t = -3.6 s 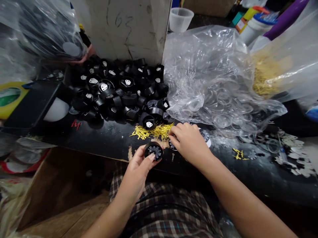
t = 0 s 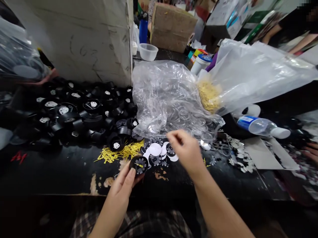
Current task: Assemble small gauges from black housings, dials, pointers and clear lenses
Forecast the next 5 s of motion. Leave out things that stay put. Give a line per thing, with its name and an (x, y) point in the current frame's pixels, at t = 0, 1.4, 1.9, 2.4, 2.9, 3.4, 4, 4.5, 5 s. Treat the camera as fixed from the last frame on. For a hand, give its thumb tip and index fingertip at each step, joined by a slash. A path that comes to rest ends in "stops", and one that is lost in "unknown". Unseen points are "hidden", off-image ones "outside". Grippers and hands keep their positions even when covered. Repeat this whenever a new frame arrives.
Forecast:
black gauge housing with dial: (140, 165) (135, 164) (145, 165) (145, 167) (145, 168) (140, 174) (142, 172) (143, 170) (140, 173)
yellow pointer: (140, 165) (135, 163) (144, 164) (146, 168) (147, 171) (140, 172) (141, 171) (142, 170) (140, 172)
clear round lens: hidden hidden hidden (189, 133) (172, 150) (143, 171) (145, 172) (145, 173) (143, 171)
left hand: (133, 169)/(135, 159) (129, 163)/(138, 159) (141, 162)/(146, 157) unknown
right hand: (167, 136)/(165, 138) (206, 181)/(199, 173) (218, 222)/(214, 221) (189, 133)/(190, 129) (177, 147)/(172, 141) (149, 169)/(145, 161) (138, 184)/(140, 160) (139, 187)/(144, 159) (139, 183)/(140, 161)

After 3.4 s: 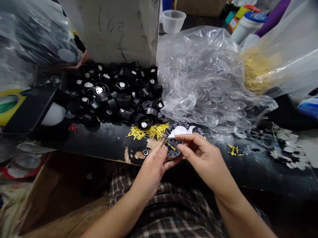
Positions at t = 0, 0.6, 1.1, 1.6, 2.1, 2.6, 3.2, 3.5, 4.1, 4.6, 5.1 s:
black gauge housing with dial: (171, 149) (171, 148) (172, 147) (169, 148) (167, 150) (170, 160) hidden hidden hidden hidden hidden
black round gauge housing: (144, 123) (144, 123) (144, 123) (144, 123) (144, 123) (144, 123) (144, 123) (144, 124) (156, 150) (155, 144) (163, 149)
black printed dial disc: hidden hidden hidden hidden hidden hidden hidden hidden (182, 133) (169, 146) (167, 151)
left hand: (167, 145)/(175, 141) (163, 145)/(172, 143) (164, 144)/(172, 145) (160, 143)/(170, 142) (166, 151)/(169, 140) (176, 166)/(176, 146) (141, 144)/(139, 126) (148, 131)/(143, 114) (149, 144)/(157, 141) (149, 141)/(155, 135) (161, 150)/(164, 139)
right hand: (179, 146)/(174, 138) (169, 158)/(171, 137) (172, 159)/(177, 134) (168, 157)/(169, 138) (167, 159)/(166, 140) (176, 141)/(173, 156) (148, 164)/(146, 169) (164, 155)/(159, 150) (182, 135)/(181, 128) (171, 143)/(172, 144) (169, 145)/(172, 148)

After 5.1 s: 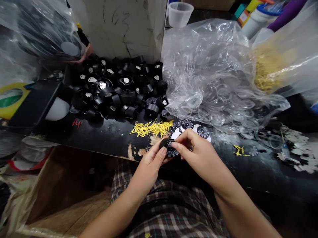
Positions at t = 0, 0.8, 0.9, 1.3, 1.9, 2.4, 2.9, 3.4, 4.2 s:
black round gauge housing: (167, 147) (146, 148) (142, 146) (147, 143) (150, 145) (160, 140) (161, 144) (160, 143) (171, 146)
yellow pointer: hidden hidden hidden hidden (168, 140) (161, 144) (162, 150) (161, 144) (171, 146)
black printed dial disc: (171, 149) (147, 147) (142, 145) (148, 142) (151, 145) (161, 139) (163, 146) (161, 142) (172, 146)
left hand: (166, 147)/(169, 136) (146, 148)/(148, 140) (143, 146)/(145, 138) (149, 143)/(153, 137) (151, 146)/(154, 138) (160, 142)/(159, 132) (164, 150)/(164, 143) (164, 148)/(165, 134) (169, 145)/(169, 137)
right hand: (174, 143)/(177, 146) (163, 137)/(165, 140) (161, 136)/(163, 139) (163, 143)/(163, 145) (169, 145)/(169, 146) (167, 146)/(165, 149) (169, 148)/(170, 156) (168, 147)/(166, 148) (218, 120)/(216, 113)

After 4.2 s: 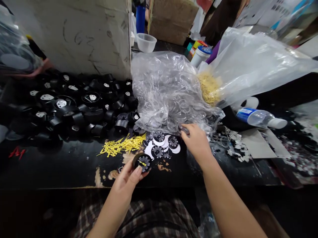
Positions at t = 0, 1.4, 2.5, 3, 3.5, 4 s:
black round gauge housing: (142, 163) (123, 190) hidden hidden hidden hidden
black round gauge housing: hidden hidden (122, 171) (130, 170) (131, 170) (129, 162)
clear round lens: (184, 130) (125, 194) hidden hidden hidden hidden
left hand: (140, 163)/(141, 154) (118, 194)/(122, 176) (105, 177)/(118, 162) (123, 170)/(131, 158) (119, 164)/(135, 157) (118, 160)/(130, 151)
right hand: (183, 131)/(182, 124) (130, 166)/(131, 176) (125, 177)/(114, 165) (157, 156)/(157, 143) (165, 148)/(160, 146) (157, 151)/(160, 159)

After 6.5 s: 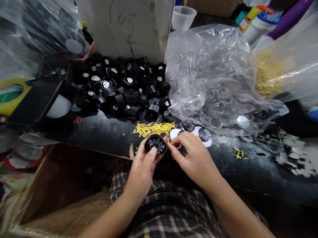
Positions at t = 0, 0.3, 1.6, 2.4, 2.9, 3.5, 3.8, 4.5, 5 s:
black round gauge housing: (155, 145) (164, 142) (168, 148) (173, 146) (172, 146) (171, 150) (175, 155) hidden hidden
yellow pointer: hidden (165, 145) hidden (174, 146) (172, 146) (171, 150) hidden hidden hidden
clear round lens: hidden hidden hidden hidden (223, 122) (172, 150) hidden hidden hidden
black printed dial disc: (156, 145) (165, 141) hidden (174, 146) (173, 146) (171, 150) hidden hidden hidden
left hand: (154, 144)/(155, 134) (165, 144)/(165, 134) (166, 148)/(168, 139) (170, 145)/(171, 137) (167, 144)/(170, 136) (174, 150)/(176, 138) (181, 158)/(181, 142) (109, 130)/(109, 119) (119, 111)/(123, 94)
right hand: (171, 146)/(173, 150) (170, 146)/(170, 151) (172, 148)/(171, 153) (217, 124)/(215, 119) (219, 121)/(215, 116) (178, 141)/(172, 141) (179, 135)/(177, 149) unknown

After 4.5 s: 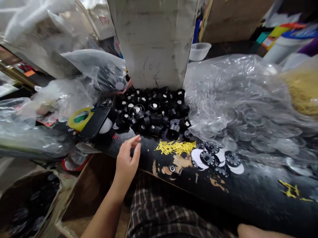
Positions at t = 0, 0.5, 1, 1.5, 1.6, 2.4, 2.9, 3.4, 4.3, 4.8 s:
black round gauge housing: hidden hidden (177, 158) (188, 175) (187, 173) (182, 156) (192, 164) (183, 162) (169, 158) (183, 158)
black printed dial disc: (208, 159) (208, 159) (208, 159) (208, 159) (211, 155) (206, 162) (195, 166) (186, 163) (170, 158) (183, 157)
left hand: (141, 144)/(141, 135) (147, 128)/(152, 115) (175, 165)/(167, 141) (178, 170)/(185, 166) (180, 168)/(187, 167) (177, 154)/(184, 149) (191, 167)/(192, 155) (184, 185)/(191, 168) (168, 158)/(172, 152) (183, 160)/(183, 151)

